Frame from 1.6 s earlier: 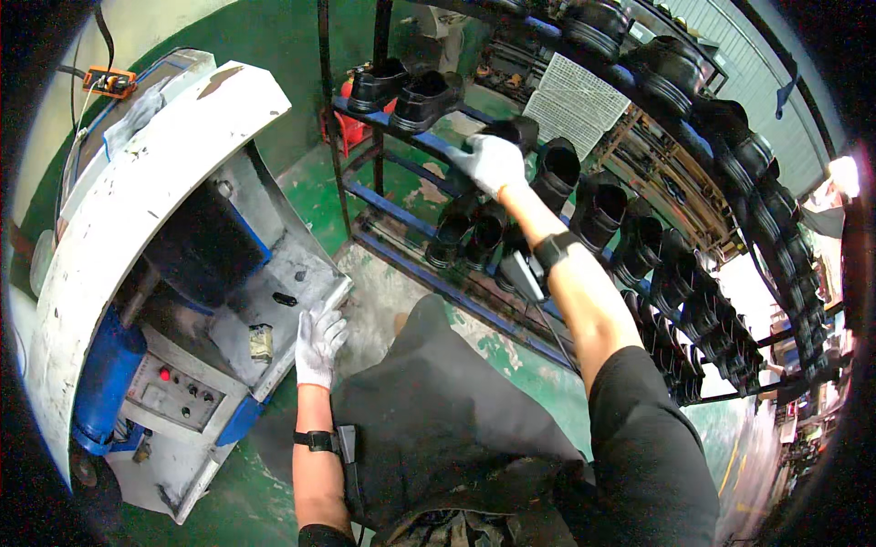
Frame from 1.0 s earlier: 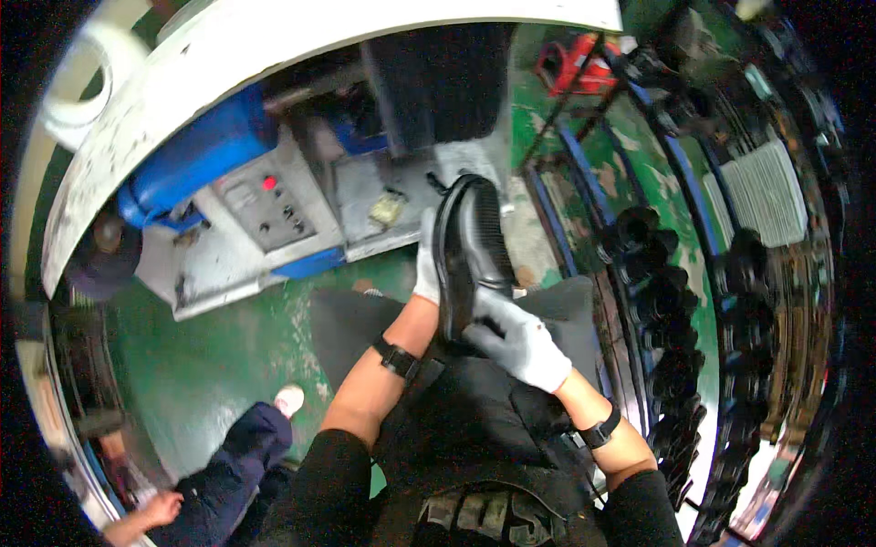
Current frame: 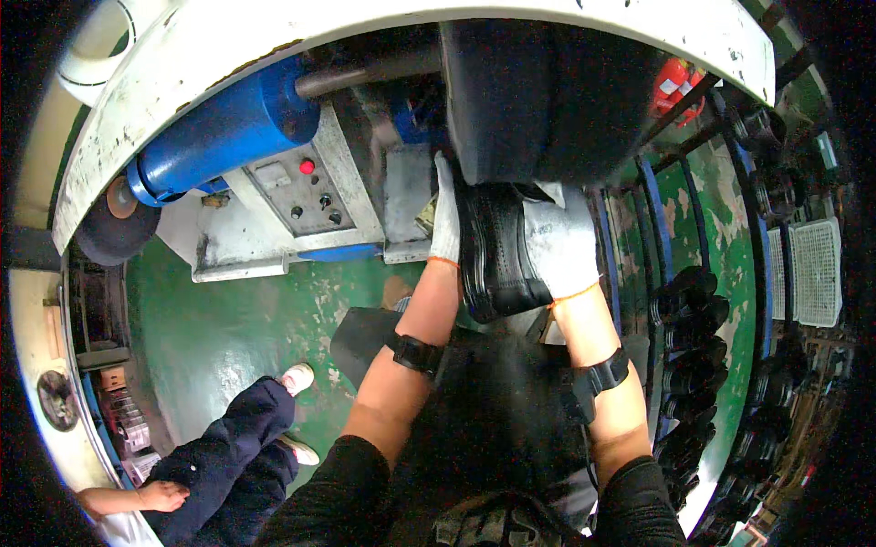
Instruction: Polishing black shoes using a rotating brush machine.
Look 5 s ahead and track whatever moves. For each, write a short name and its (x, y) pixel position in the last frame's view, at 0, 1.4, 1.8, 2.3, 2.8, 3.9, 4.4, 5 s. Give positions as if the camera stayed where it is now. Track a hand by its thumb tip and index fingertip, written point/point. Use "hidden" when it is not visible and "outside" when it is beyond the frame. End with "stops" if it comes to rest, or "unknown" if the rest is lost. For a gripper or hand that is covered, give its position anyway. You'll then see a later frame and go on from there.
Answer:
black leather shoe: (498, 246) (474, 255) (479, 260) (487, 228) (514, 220) (471, 224) (541, 260) (531, 257)
left hand: (444, 155)/(489, 151) (419, 160)/(451, 164) (423, 156)/(448, 157) (474, 193)/(489, 175) (485, 191)/(506, 178) (417, 142)/(445, 124) (475, 198)/(520, 182) (477, 175)/(513, 168)
right hand: (529, 204)/(513, 199) (518, 200)/(517, 194) (517, 202)/(509, 184) (545, 188)/(546, 162) (571, 200)/(556, 184) (483, 164)/(475, 144) (562, 244)/(552, 214) (560, 225)/(556, 204)

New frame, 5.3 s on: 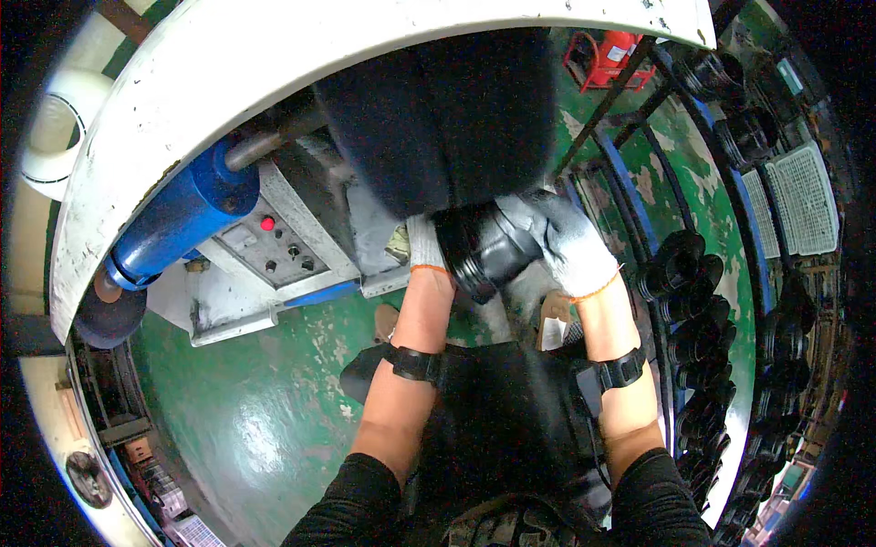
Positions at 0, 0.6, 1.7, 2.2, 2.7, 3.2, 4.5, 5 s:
black leather shoe: (486, 246) (486, 265) (494, 236) (492, 235) (470, 252) (538, 236) (585, 291) (785, 261)
left hand: (426, 187)/(452, 173) (424, 202)/(451, 190) (506, 238)/(505, 199) (475, 197)/(471, 169) (424, 193)/(434, 168) (484, 172)/(498, 162) (511, 258)/(557, 247) (494, 246)/(541, 250)
right hand: (527, 216)/(505, 194) (507, 202)/(486, 199) (549, 166)/(526, 151) (528, 194)/(510, 182) (468, 181)/(471, 158) (561, 292)/(569, 253) (593, 341)/(589, 315) (819, 247)/(817, 230)

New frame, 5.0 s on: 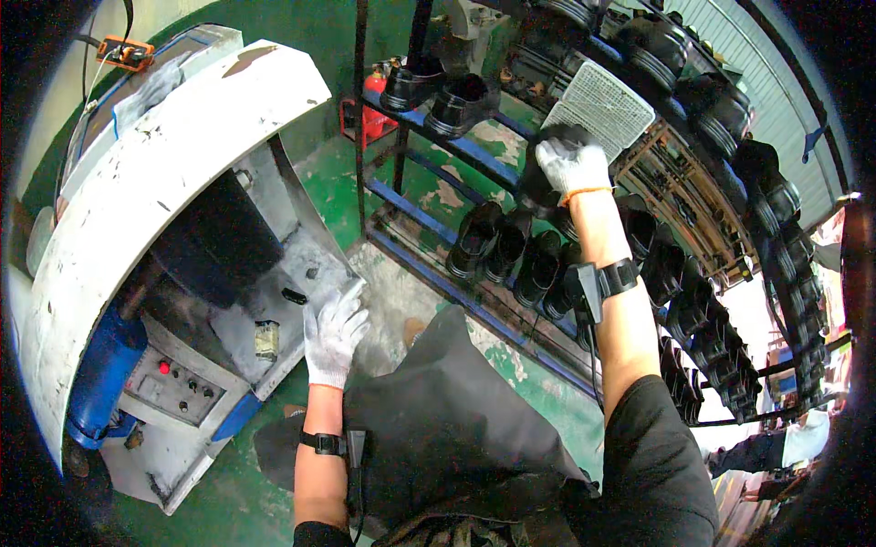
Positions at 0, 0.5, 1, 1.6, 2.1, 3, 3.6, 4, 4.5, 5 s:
black leather shoe: (461, 105) (456, 112) (355, 340) (317, 342) (298, 330) (270, 320) (293, 347) (288, 344) (302, 307) (296, 306)
left hand: (305, 309)/(340, 294) (308, 310)/(337, 299) (304, 308)/(341, 285) (241, 331)/(271, 297) (221, 298)/(242, 275) (218, 306)/(230, 288) (215, 310)/(236, 299) (252, 305)/(262, 292) (286, 301)/(278, 284) (240, 296)/(252, 271)
right hand: (569, 131)/(561, 121) (424, 108)/(451, 105) (376, 374)/(397, 368) (312, 294)/(289, 301) (296, 283)/(290, 279) (284, 290)/(280, 284) (284, 302)/(279, 297) (289, 278)/(276, 275) (320, 259)/(313, 251) (297, 280)/(289, 270)

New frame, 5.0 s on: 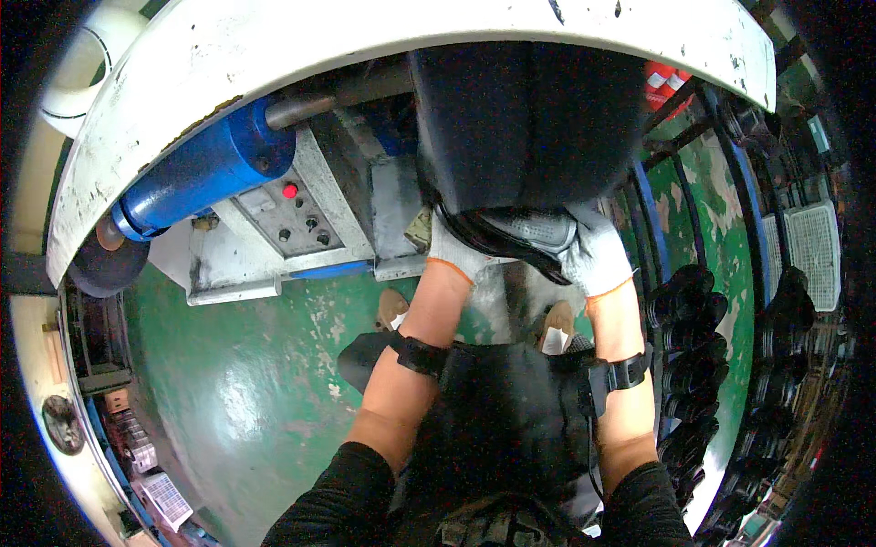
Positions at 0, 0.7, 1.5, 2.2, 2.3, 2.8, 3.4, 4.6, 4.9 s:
black leather shoe: (506, 235) (432, 206) (511, 254) (532, 273) (525, 269) (517, 246) (515, 263) (526, 235) (502, 228)
left hand: (450, 179)/(482, 161) (359, 178)/(398, 146) (440, 198)/(483, 174) (472, 182)/(502, 173) (470, 188)/(495, 178) (463, 183)/(482, 168) (458, 193)/(487, 183) (554, 234)/(548, 199) (503, 202)/(508, 169)
right hand: (548, 225)/(544, 206) (482, 220)/(496, 215) (564, 206)/(529, 185) (587, 216)/(563, 203) (579, 208)/(560, 192) (571, 192)/(559, 178) (573, 189)/(566, 180) (589, 199)/(567, 194) (545, 214)/(536, 192)

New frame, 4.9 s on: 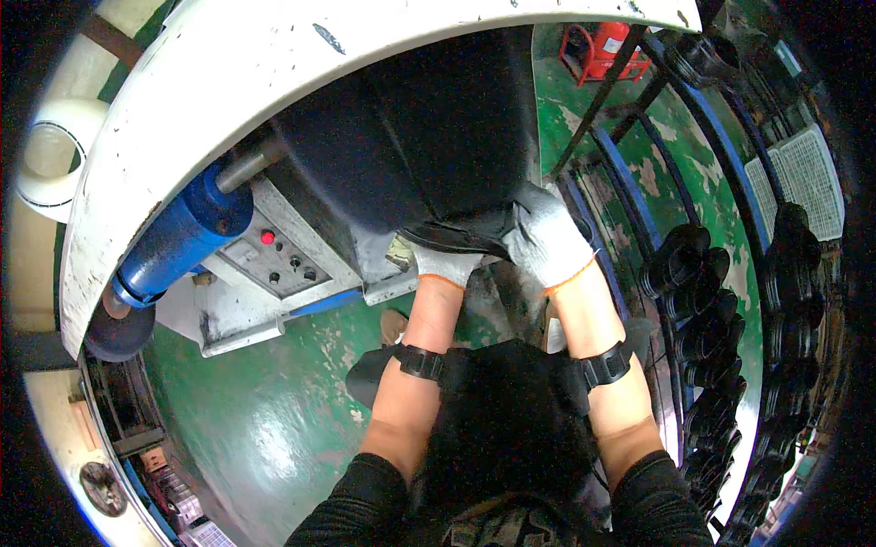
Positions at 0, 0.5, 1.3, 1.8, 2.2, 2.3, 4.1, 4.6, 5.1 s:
black leather shoe: (465, 232) (483, 247) (496, 226) (498, 269) (534, 316) (589, 315) (773, 193) stops
black leather shoe: (705, 62) (705, 62) (705, 62) (705, 62) (705, 62) (705, 62) (485, 317) (474, 292) (451, 260)
left hand: (462, 207)/(464, 172) (420, 202)/(442, 175) (449, 196)/(463, 170) (450, 220)/(503, 198) (476, 236)/(529, 229) (469, 248)/(527, 246) (432, 260)/(476, 244) (397, 236)/(460, 208) (365, 193)/(410, 172)
right hand: (503, 210)/(490, 190) (489, 201)/(489, 173) (473, 194)/(484, 192) (483, 256)/(490, 232) (566, 318)/(548, 308) (621, 290)/(598, 300) (497, 355)/(500, 344) (506, 237)/(467, 230) (493, 216)/(494, 211)

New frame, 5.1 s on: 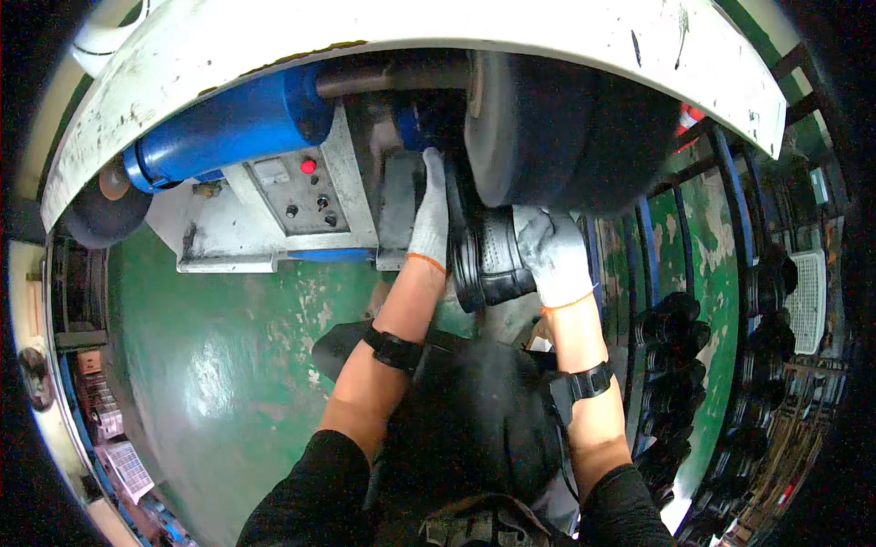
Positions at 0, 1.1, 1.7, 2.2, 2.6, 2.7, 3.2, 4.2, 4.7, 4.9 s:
black leather shoe: (489, 249) (488, 232) (482, 267) (461, 249) (516, 236) (442, 221) (472, 211) (515, 259) (546, 279) (544, 271)
left hand: (437, 157)/(480, 155) (433, 161)/(471, 165) (435, 162)/(441, 173) (465, 186)/(490, 181) (520, 243)/(523, 209) (479, 237)/(478, 212) (477, 193)/(474, 163) (451, 182)/(506, 173) (497, 188)/(540, 188) (493, 180)/(532, 179)
right hand: (540, 222)/(540, 218) (531, 228)/(535, 215) (524, 227)/(521, 213) (529, 229)/(532, 212) (564, 210)/(564, 192) (547, 200)/(538, 183) (513, 224)/(522, 211) (545, 224)/(550, 206) (586, 242)/(565, 221) (593, 224)/(572, 196)

